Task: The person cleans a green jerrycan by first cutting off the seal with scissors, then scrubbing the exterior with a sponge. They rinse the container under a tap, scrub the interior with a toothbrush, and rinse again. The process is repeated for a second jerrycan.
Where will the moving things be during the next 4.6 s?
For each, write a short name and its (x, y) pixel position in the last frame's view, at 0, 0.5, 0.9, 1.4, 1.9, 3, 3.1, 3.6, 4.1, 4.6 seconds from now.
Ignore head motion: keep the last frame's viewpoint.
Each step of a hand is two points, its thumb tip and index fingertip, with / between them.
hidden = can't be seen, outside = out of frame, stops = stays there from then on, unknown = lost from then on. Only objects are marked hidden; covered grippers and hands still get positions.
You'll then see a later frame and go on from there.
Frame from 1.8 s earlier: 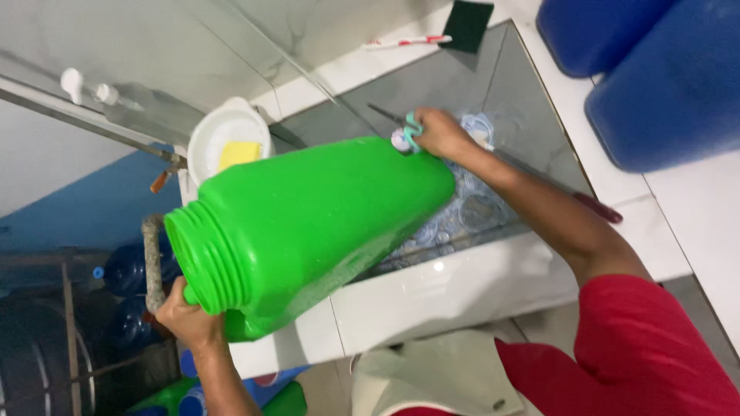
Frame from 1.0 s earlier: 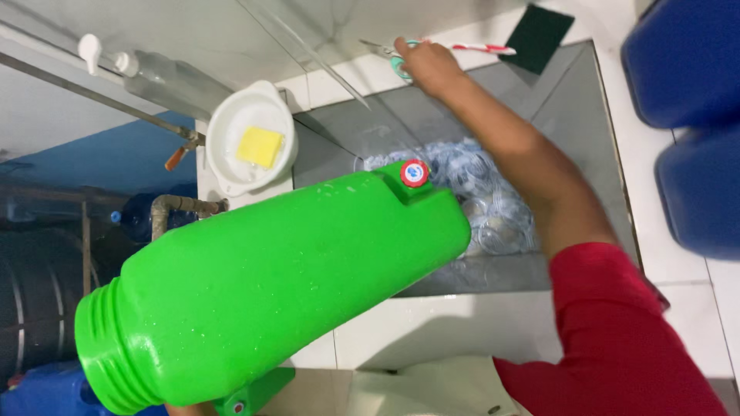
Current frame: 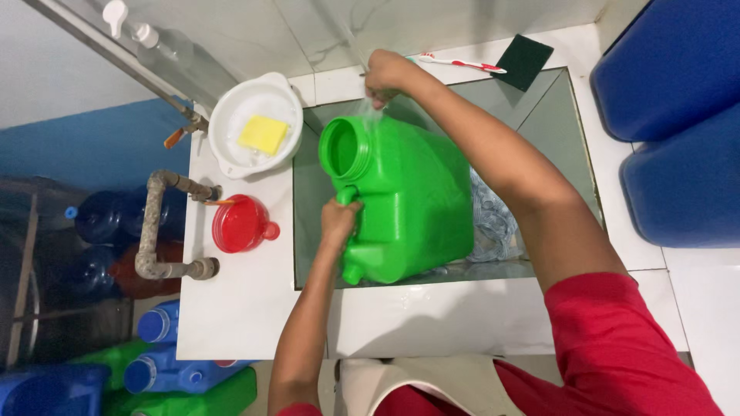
green jerrycan: (399, 199) (412, 172) (404, 184) (405, 181) (412, 183) (248, 157) (265, 153) (281, 165) (292, 176) (447, 142)
left hand: (359, 206)/(357, 209) (399, 141)/(376, 116) (390, 174)/(369, 165) (366, 174)/(353, 173) (392, 156)/(381, 158) (192, 285)/(220, 265) (221, 279)/(245, 261) (230, 286)/(248, 271) (214, 305)/(230, 287) (318, 177)/(304, 123)
right hand: (373, 99)/(373, 100) (377, 85)/(373, 94) (378, 79)/(378, 90) (378, 79)/(375, 86) (401, 161)/(383, 127) (259, 1)/outside (255, 6)/outside (259, 22)/(277, 6) (311, 28)/(335, 12) (403, 142)/(407, 141)

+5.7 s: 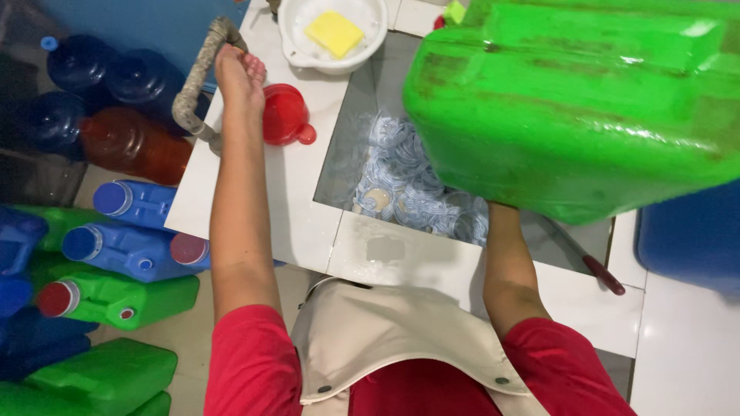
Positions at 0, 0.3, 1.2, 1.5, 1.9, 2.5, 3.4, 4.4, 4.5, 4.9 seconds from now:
green jerrycan: (572, 104) (560, 112) (580, 110) (544, 97) (498, 97) (551, 133) (528, 165) (523, 166) (515, 171) (494, 179)
small red cap: (306, 135) (306, 135) (306, 135) (306, 135) (314, 128) (324, 119) (475, 79) (464, 84) (463, 88) (444, 148)
thin orange valve lever: (237, 52) (232, 49) (265, 78) (269, 77) (275, 77) (284, 76) stops
left hand: (236, 49)/(237, 48) (233, 54)/(226, 41) (290, 95)/(263, 59) (318, 62)/(284, 44) (358, 78)/(349, 67) (311, 112)/(320, 97) (470, 65)/(473, 65) (452, 82)/(453, 84) (451, 83)/(451, 86) (393, 135)/(391, 144)
right hand: (491, 138)/(488, 138) (489, 132)/(487, 131) (498, 135)/(499, 131) (506, 121)/(508, 115) (576, 152)/(585, 147) (599, 149)/(610, 142) (479, 155)/(494, 135) (488, 149)/(501, 133) (482, 154)/(496, 138) (454, 179)/(469, 162)

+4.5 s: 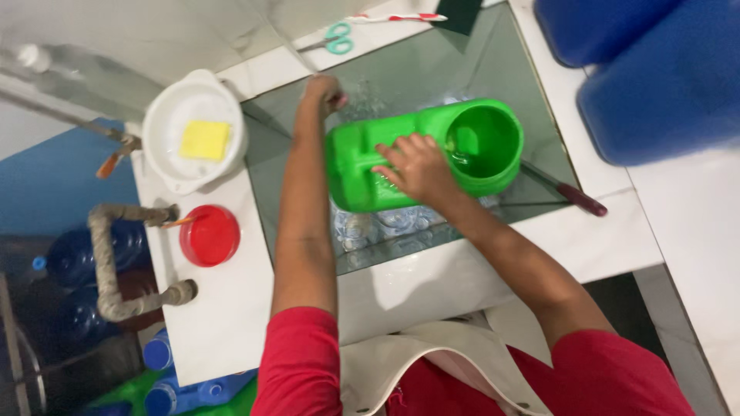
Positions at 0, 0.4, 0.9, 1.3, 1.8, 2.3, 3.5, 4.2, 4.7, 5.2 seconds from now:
green jerrycan: (422, 156) (410, 173) (410, 173) (422, 188) (428, 190) (438, 188) (439, 176) (439, 176) (439, 176) (448, 170)
large red lid: (209, 236) (209, 236) (209, 236) (209, 236) (209, 236) (209, 236) (325, 92) (300, 85) (388, 82) (531, 167)
small red cap: (339, 102) (310, 211) (317, 208) (336, 231) (399, 205) stops
left hand: (340, 90)/(341, 92) (302, 190)/(310, 194) (325, 214)/(318, 203) (332, 216)/(329, 236) (334, 229)/(331, 230) (362, 243)/(348, 217) (305, 68)/(318, 69) (315, 126)/(319, 116) (353, 72)/(367, 63) (475, 193)/(471, 183)
right hand: (375, 168)/(379, 144) (366, 206)/(369, 183) (366, 218)/(366, 195) (380, 233)/(379, 212) (392, 239)/(391, 218) (403, 233)/(402, 211) (295, 31)/(295, 38) (287, 21)/(291, 23) (361, 100)/(351, 29) (513, 192)/(526, 137)

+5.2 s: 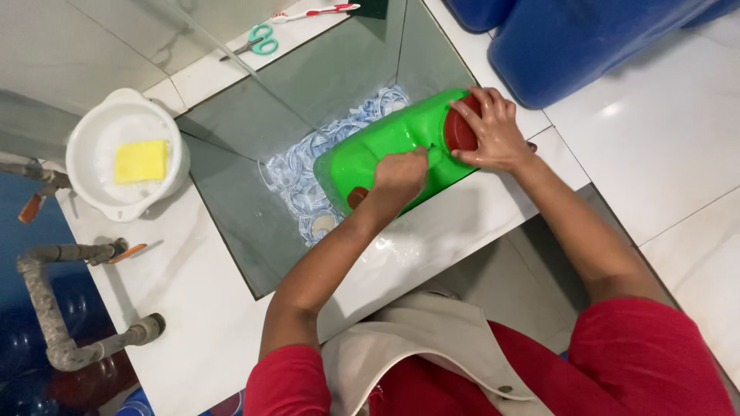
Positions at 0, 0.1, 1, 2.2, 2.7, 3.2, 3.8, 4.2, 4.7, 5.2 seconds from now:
green jerrycan: (393, 153) (395, 150) (338, 177) (277, 300) outside outside outside outside outside outside
green jerrycan: outside outside outside outside outside outside outside outside outside (272, 397)
large red lid: (466, 127) (463, 122) (386, 157) outside stops
orange valve lever: (30, 208) (30, 208) (14, 202) hidden hidden hidden hidden hidden hidden hidden
left hand: (424, 168)/(418, 159) (418, 167)/(416, 158) (70, 160)/(22, 174) (239, 412)/(223, 403) outside outside outside outside outside outside
right hand: (457, 158)/(454, 104) (447, 150)/(456, 98) (391, 149)/(396, 110) (426, 165)/(415, 143) (283, 375)/(258, 376) outside outside outside outside/(380, 415) (329, 361)/(333, 362)

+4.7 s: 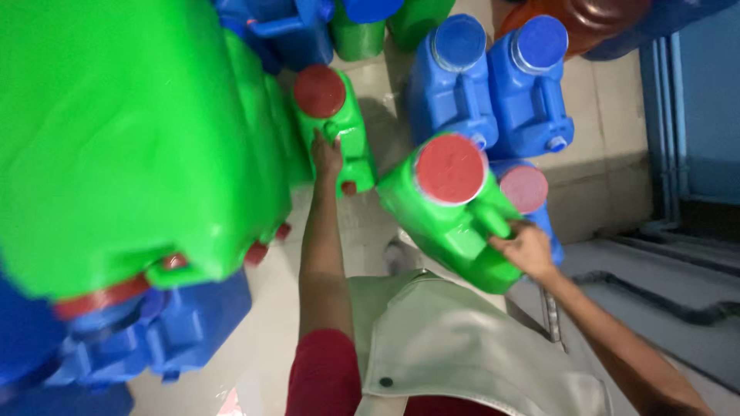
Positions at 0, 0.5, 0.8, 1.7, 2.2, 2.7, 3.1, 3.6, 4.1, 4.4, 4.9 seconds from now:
green jerrycan: (335, 133) (391, 38) stops
green jerrycan: (453, 220) (733, 186) outside outside outside outside outside outside outside outside outside
large red lid: (450, 169) (450, 169) (450, 169) (450, 169) (450, 169) (450, 169) (450, 169) outside outside outside outside
white-blue plastic seal strip: (445, 202) (445, 202) (445, 202) (445, 202) (445, 202) (445, 202) (445, 202) (445, 202) (445, 202) (445, 202) outside
left hand: (343, 140)/(315, 129) (487, 71)/(499, 50) outside outside outside outside outside outside outside outside outside
right hand: (495, 244)/(507, 230) outside outside outside outside outside outside outside outside outside outside

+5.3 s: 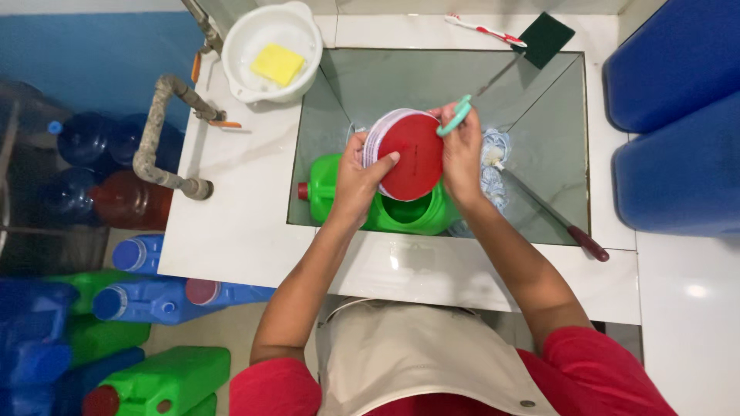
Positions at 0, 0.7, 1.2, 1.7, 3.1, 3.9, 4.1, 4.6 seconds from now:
teal-handled scissors: (467, 106) (359, 170) (292, 119) (434, 29) (379, 17) stops
large red lid: (408, 156) (344, 137) (317, 145) (318, 88) (338, 106) (341, 84) (315, 116) (240, 140)
yellow sponge: (277, 65) (277, 65) (277, 65) (277, 65) (279, 25) (358, 81) (303, 52) (282, 49)
white-blue plastic seal strip: (375, 139) (325, 114) (298, 110) (409, 78) hidden hidden hidden hidden
left hand: (396, 147)/(383, 127) (343, 135)/(344, 116) (322, 127)/(325, 106) (302, 110)/(297, 99) (309, 89)/(332, 84) (315, 66)/(342, 60) (288, 87)/(311, 76) (320, 183)/(316, 156)
right hand: (454, 108)/(448, 110) (371, 174)/(375, 195) (337, 128)/(329, 110) (441, 46)/(448, 44) (278, 39)/(272, 17) (350, 75)/(362, 64) (298, 63)/(306, 50) (294, 64)/(287, 45)

